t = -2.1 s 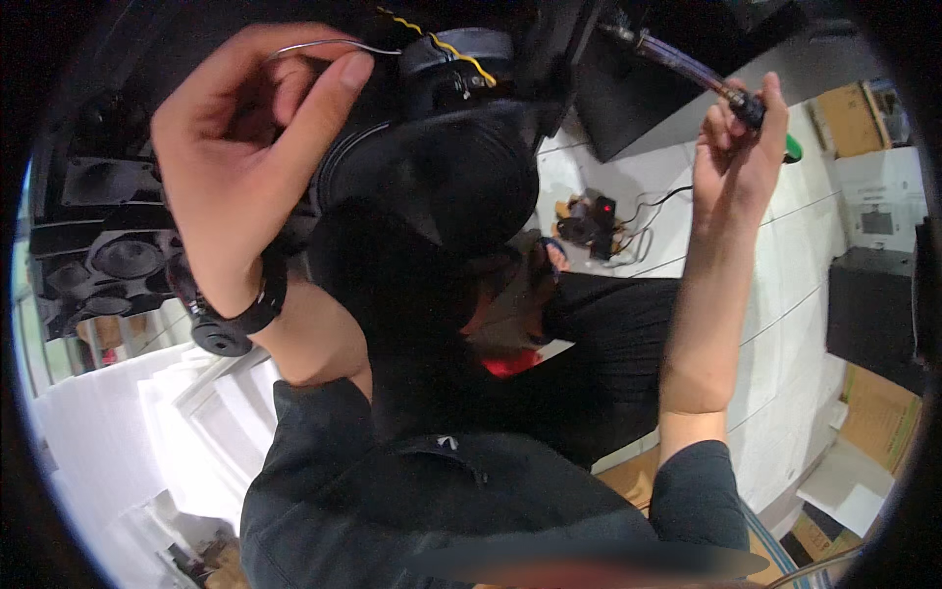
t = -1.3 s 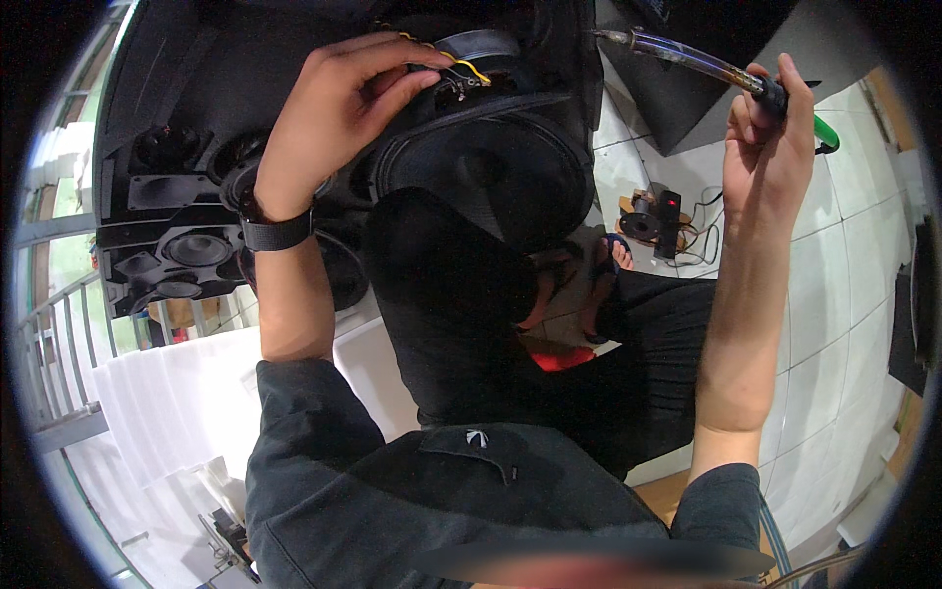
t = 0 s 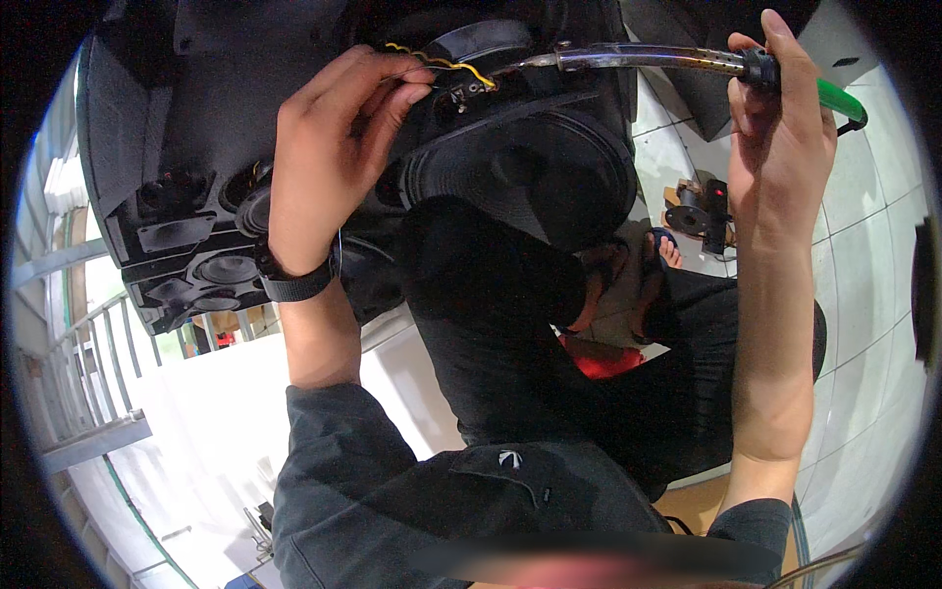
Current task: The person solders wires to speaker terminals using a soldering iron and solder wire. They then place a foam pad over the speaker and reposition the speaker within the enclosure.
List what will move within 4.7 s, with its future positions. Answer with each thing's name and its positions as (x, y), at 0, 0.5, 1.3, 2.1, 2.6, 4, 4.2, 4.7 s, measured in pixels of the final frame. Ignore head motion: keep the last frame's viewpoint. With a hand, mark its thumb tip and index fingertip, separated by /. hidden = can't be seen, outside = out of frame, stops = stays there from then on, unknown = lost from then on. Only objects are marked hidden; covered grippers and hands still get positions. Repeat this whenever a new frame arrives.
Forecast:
soldering iron with green handle: (706, 60) (693, 49) (790, 40) (667, 45) (665, 42) (662, 46) stops
silver solder wire: (340, 236) (351, 242) (324, 98) (378, 92) (379, 97) (456, 97) (458, 99) (465, 104)
left hand: (418, 88)/(416, 70) (370, 74)/(385, 58) (330, 102)/(327, 80) (362, 105)/(354, 85) (386, 106)/(379, 89) (434, 113)/(439, 85) (430, 119)/(433, 88) (438, 131)/(440, 98)
right hand: (786, 24)/(776, 42) outside/(753, 17) outside/(719, 6) outside/(728, 21) outside/(730, 28) outside/(730, 24) outside/(702, 6) (703, 11)/(710, 21)

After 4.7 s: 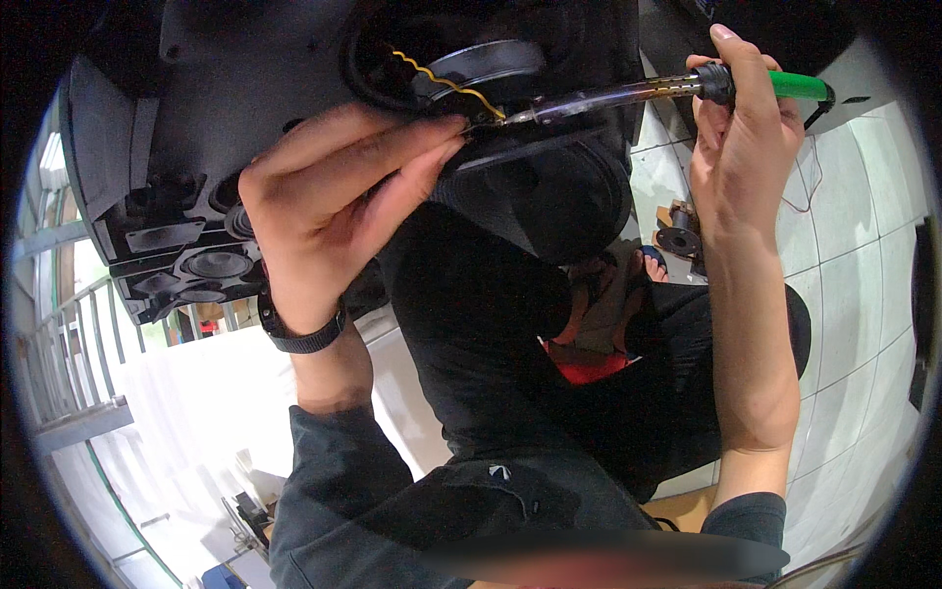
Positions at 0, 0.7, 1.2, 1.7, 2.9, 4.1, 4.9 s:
silver solder wire: (469, 130) (473, 132) (453, 134) (441, 135) (471, 131) (472, 128) (479, 129)
left hand: (439, 155)/(444, 122) (440, 163)/(445, 129) (422, 164)/(426, 129) (415, 163)/(415, 128) (436, 158)/(444, 126) (439, 153)/(447, 120) (447, 156)/(455, 122)
right hand: (721, 50)/(726, 60) (715, 52)/(716, 63) (720, 50)/(715, 56) (722, 51)/(713, 57) (724, 51)/(717, 62) (731, 25)/(737, 56) (739, 44)/(718, 55)

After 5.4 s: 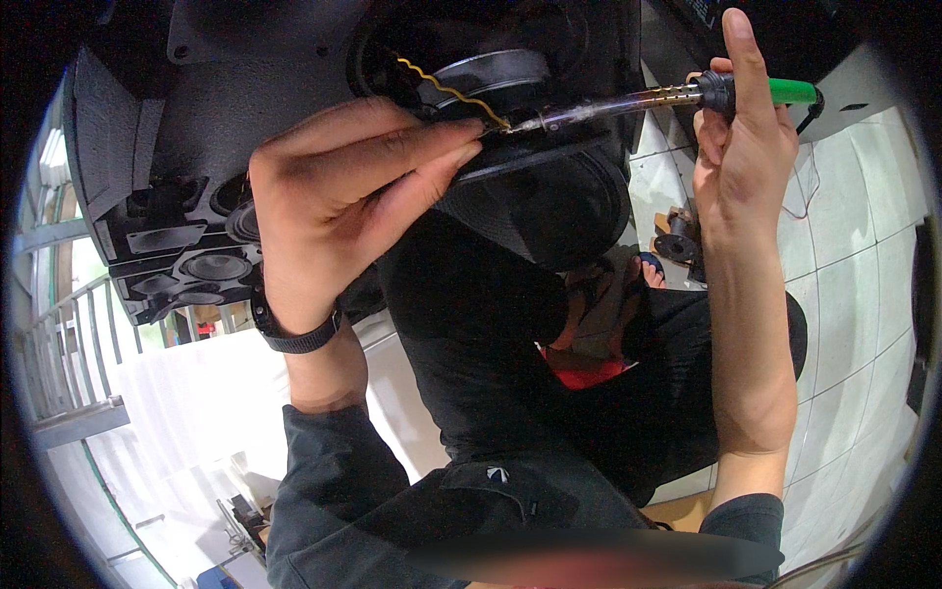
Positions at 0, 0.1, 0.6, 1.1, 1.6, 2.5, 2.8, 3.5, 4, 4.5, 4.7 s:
silver solder wire: (487, 133) (490, 133) (495, 132) (503, 129) (503, 129) (497, 134) (495, 135) (428, 154) (427, 128) (450, 134) (451, 134)
left hand: (454, 160)/(463, 126) (455, 158)/(466, 126) (461, 154)/(471, 124) (460, 150)/(480, 123) (459, 147)/(478, 120) (449, 158)/(467, 132) (468, 158)/(473, 132) (408, 161)/(436, 117) (401, 144)/(404, 90) (427, 145)/(429, 106) (424, 147)/(425, 111)

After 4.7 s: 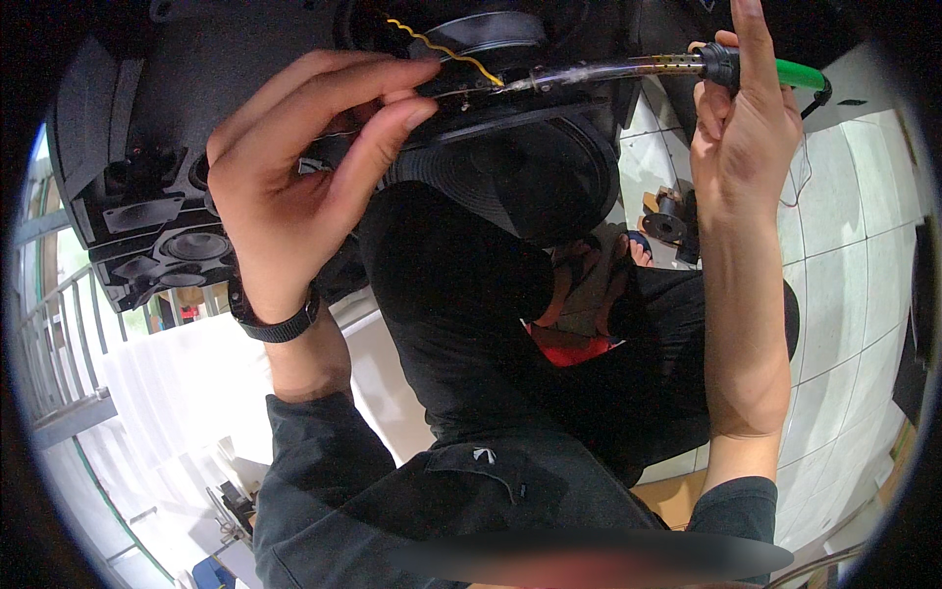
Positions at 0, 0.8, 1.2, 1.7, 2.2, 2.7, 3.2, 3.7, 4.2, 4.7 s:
soldering iron with green handle: (676, 63) (676, 65) (676, 68) (674, 70) (674, 71) (686, 59) (596, 47) (736, 70) (776, 74) (810, 126)
silver solder wire: (436, 96) (441, 99) (444, 101) (448, 99) (454, 99) (339, 118) (339, 241) (378, 243) (436, 248) (517, 339)
right hand: outside/(743, 39) outside/(745, 42) outside/(745, 43) (743, 33)/(725, 41) (740, 31)/(723, 42) outside/(750, 45) (794, 11)/(765, 45) (778, 11)/(755, 46) unknown

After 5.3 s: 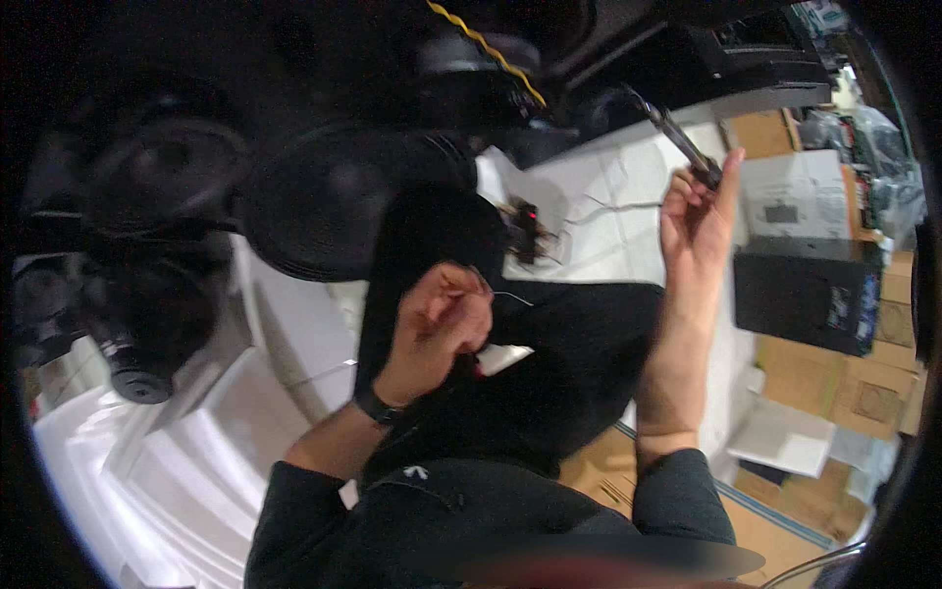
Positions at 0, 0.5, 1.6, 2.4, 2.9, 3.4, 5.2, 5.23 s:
soldering iron with green handle: (692, 153) (687, 121) (633, 114) (630, 117) (623, 115) (614, 113) (661, 130) (664, 131)
silver solder wire: (496, 293) hidden (145, 51) (451, 12) (448, 11) (429, 17) (461, 258) (464, 258)
right hand: (739, 159)/(712, 168) (730, 138)/(708, 135) (678, 98)/(670, 123) (677, 116)/(667, 130) (677, 118)/(667, 126) (678, 118)/(666, 120) (724, 120)/(697, 132) (726, 122)/(698, 134)

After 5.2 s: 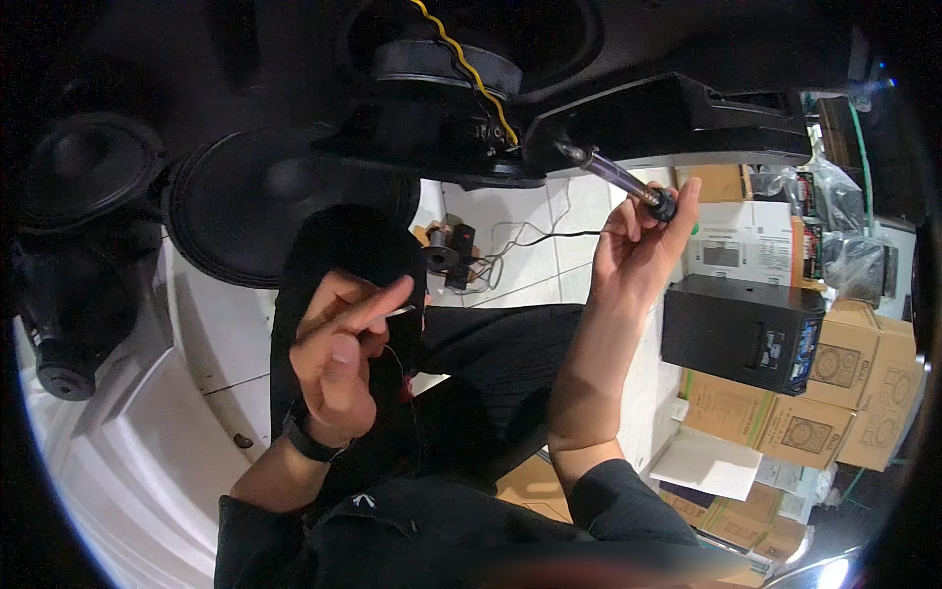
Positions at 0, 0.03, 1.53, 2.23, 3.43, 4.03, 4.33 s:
soldering iron with green handle: (633, 187) (635, 189) (596, 157) (581, 149) (586, 157) stops
silver solder wire: (395, 312) (398, 313) (339, 113) (420, 125) (423, 128) stops
left hand: (347, 336)/(393, 280) (355, 331)/(400, 277) (312, 148)/(305, 117) (394, 139)/(400, 116) (394, 142)/(395, 123) (403, 147)/(403, 123) (394, 149)/(392, 126)
right hand: (703, 189)/(671, 196) (705, 192)/(672, 198) (662, 158)/(647, 147) (641, 148)/(631, 145) (645, 157)/(635, 156) stops

